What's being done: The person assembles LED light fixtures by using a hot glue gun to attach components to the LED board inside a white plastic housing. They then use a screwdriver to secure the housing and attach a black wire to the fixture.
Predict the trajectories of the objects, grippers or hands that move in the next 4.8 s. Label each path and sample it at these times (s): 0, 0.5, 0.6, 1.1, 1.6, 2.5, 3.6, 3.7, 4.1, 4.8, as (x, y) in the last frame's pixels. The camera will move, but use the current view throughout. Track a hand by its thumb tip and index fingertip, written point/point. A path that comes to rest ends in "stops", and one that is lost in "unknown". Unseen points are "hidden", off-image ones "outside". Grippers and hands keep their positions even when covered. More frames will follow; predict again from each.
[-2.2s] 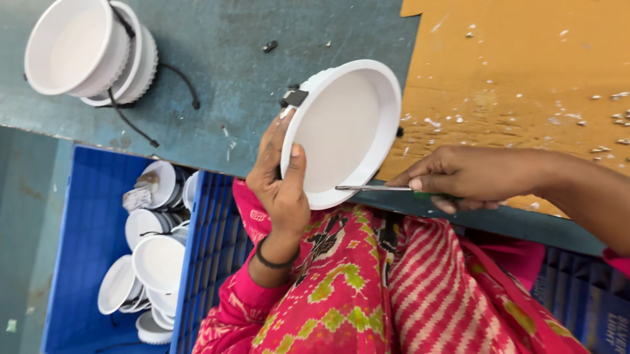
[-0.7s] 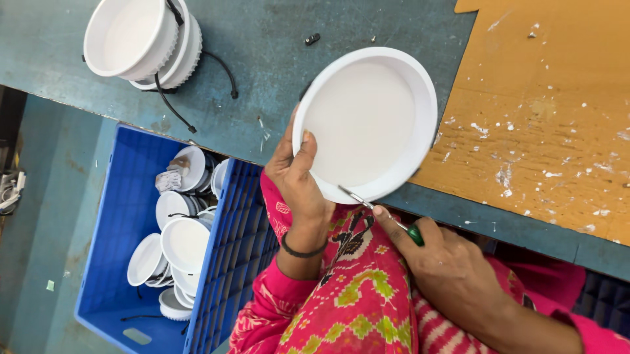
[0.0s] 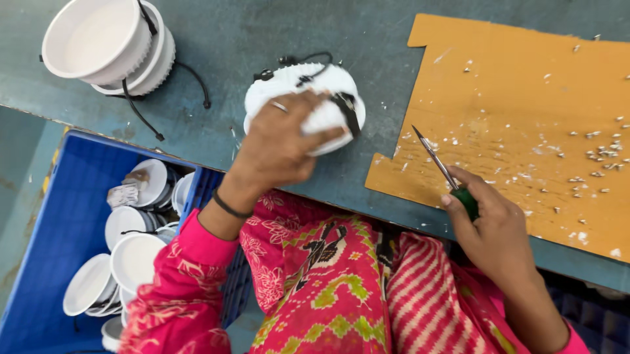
white round LED light fixture: (304, 108) (283, 99) (303, 126) (330, 159) (340, 163) (324, 147) (310, 154) (310, 154) (299, 159) (311, 173)
green-handled screwdriver: (450, 179) (456, 166) (447, 182) (426, 198) (414, 179) (423, 174) (410, 185) (410, 190) (406, 189) (442, 174)
left hand: (313, 138)/(341, 118) (232, 90)/(225, 62) (246, 117)/(244, 90) (294, 157)/(288, 126) (327, 154)/(315, 104) (285, 132)/(296, 91) (269, 150)/(276, 102) (266, 152)/(274, 104) (255, 161)/(258, 112) (268, 187)/(265, 135)
right hand: (447, 197)/(455, 169) (450, 188)/(456, 153) (446, 202)/(448, 168) (460, 232)/(429, 195) (437, 204)/(432, 187) (454, 192)/(422, 174) (450, 211)/(414, 184) (450, 215)/(412, 188) (436, 211)/(400, 183) (457, 192)/(447, 159)

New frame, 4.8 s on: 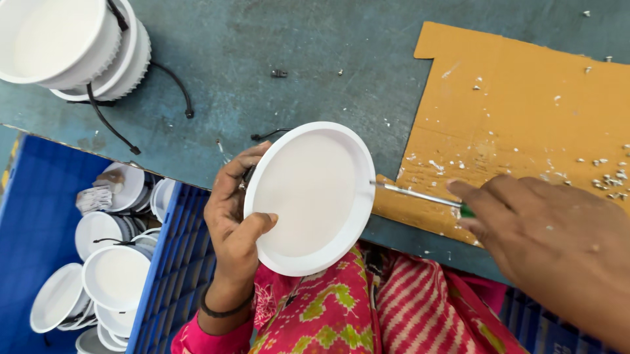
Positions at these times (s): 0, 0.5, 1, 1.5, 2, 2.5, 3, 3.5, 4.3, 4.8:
white round LED light fixture: (309, 198) (333, 159) (359, 165) (359, 165) (359, 165) (359, 165) (359, 165) (359, 165) (378, 143) (386, 158)
green-handled screwdriver: (449, 204) (479, 158) (486, 154) (493, 149) (499, 149) (502, 153) (501, 155) (500, 156) (510, 154) (531, 164)
left hand: (263, 221)/(259, 159) (287, 160)/(279, 125) (393, 295)/(367, 275) outside outside outside outside outside (335, 124)/(320, 104) (347, 127)/(353, 98)
right hand: (466, 226)/(454, 187) (475, 177)/(487, 160) (481, 171)/(494, 153) (500, 175)/(509, 152) (499, 167)/(512, 145) (498, 172)/(511, 152) (498, 175)/(511, 154) (499, 175)/(511, 153) (504, 172)/(523, 152) (519, 182)/(537, 159)

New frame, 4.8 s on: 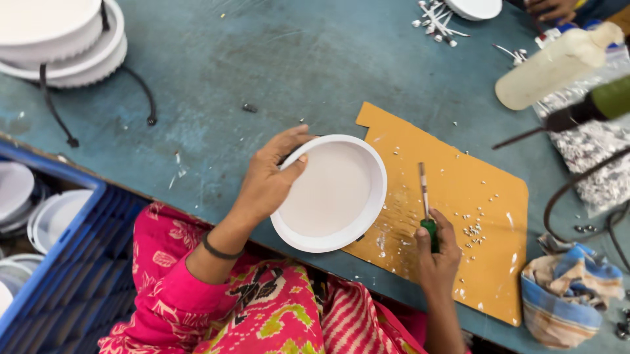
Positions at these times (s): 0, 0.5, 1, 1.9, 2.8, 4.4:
white round LED light fixture: (328, 194) (354, 207) (352, 204) (350, 208) stops
green-handled screwdriver: (427, 214) (426, 221) (422, 214) (418, 209) (425, 197) (411, 224)
left hand: (302, 161)/(310, 139) (368, 181)/(381, 153) (364, 187)/(391, 159) (357, 187)/(383, 161) (349, 187)/(383, 163) (351, 196)/(374, 158)
right hand: (420, 227)/(431, 212) (432, 247)/(430, 212) (434, 247)/(419, 201) (433, 245)/(415, 198) (443, 223)/(413, 190) (412, 245)/(415, 215)

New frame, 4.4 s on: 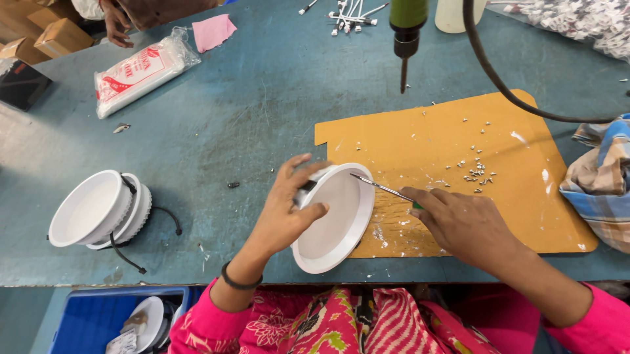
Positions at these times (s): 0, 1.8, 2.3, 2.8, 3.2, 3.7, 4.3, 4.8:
white round LED light fixture: (333, 217) hidden (264, 209) (292, 190) (342, 196) (334, 209) (329, 231) (338, 225)
green-handled screwdriver: (406, 199) (406, 209) (418, 203) (417, 203) (432, 198) (429, 197) (430, 224) (413, 198)
right hand: (418, 217)/(405, 188) (411, 225)/(415, 208) (423, 217)/(427, 202) (425, 217)/(427, 202) (440, 212)/(443, 198) (435, 211)/(439, 194) (451, 245)/(439, 224) (446, 223)/(414, 198)

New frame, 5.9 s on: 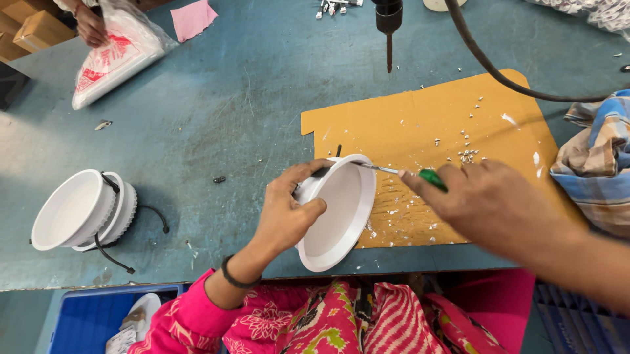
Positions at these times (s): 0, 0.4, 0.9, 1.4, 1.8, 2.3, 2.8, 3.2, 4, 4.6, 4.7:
white round LED light fixture: (335, 212) (334, 210) (335, 209) (332, 206) (332, 213) (333, 213) (325, 216) (316, 217) (294, 207) (287, 203) (278, 208)
green-handled screwdriver: (408, 174) (394, 176) (406, 158) (410, 244) (384, 285) (376, 285) (352, 306) (360, 320) (345, 285) (358, 297) (386, 242)
left hand: (316, 204)/(325, 165) (315, 203)/(324, 163) (314, 201)/(326, 162) (307, 205)/(315, 166) (305, 221)/(311, 186) (308, 220)/(308, 187) (299, 225)/(294, 190) (286, 227)/(273, 192) (248, 199)/(246, 188) (242, 205)/(237, 186) (236, 206)/(232, 183)
right hand: (445, 193)/(400, 170) (426, 191)/(388, 170) (445, 166)/(393, 158) (427, 260)/(413, 236) (398, 304)/(380, 277) (383, 299)/(372, 284) (368, 330)/(358, 302) (372, 339)/(362, 312) (353, 306)/(346, 278) (370, 305)/(351, 280) (391, 259)/(380, 233)

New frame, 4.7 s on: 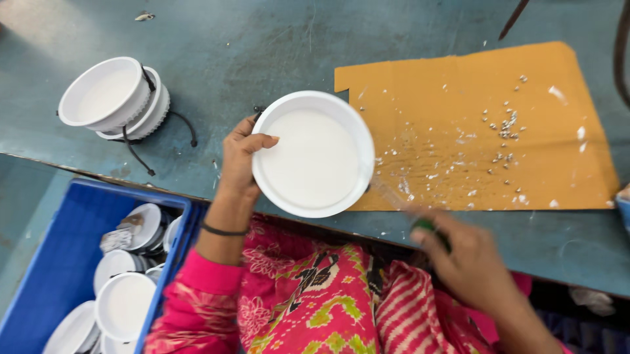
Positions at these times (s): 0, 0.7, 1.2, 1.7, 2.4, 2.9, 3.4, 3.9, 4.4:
white round LED light fixture: (313, 154) (318, 137) (326, 137) (323, 136) (325, 132) (323, 136) (324, 140) (329, 132) (337, 139)
green-handled screwdriver: (413, 216) (412, 156) stops
left hand: (273, 139)/(274, 115) (297, 81)/(294, 90) (286, 84)/(302, 94) (290, 89)/(299, 99) (296, 94)/(309, 109) (309, 119)/(298, 108) (310, 124)/(295, 90) (310, 109)/(310, 109) (318, 127)/(308, 105)
right hand: (416, 234)/(411, 207) (309, 208)/(300, 159) (301, 207)/(286, 167) (300, 198)/(283, 162) (308, 193)/(293, 158) (326, 180)/(300, 154) (333, 178)/(315, 139) (343, 174)/(395, 106) (354, 165)/(404, 118)

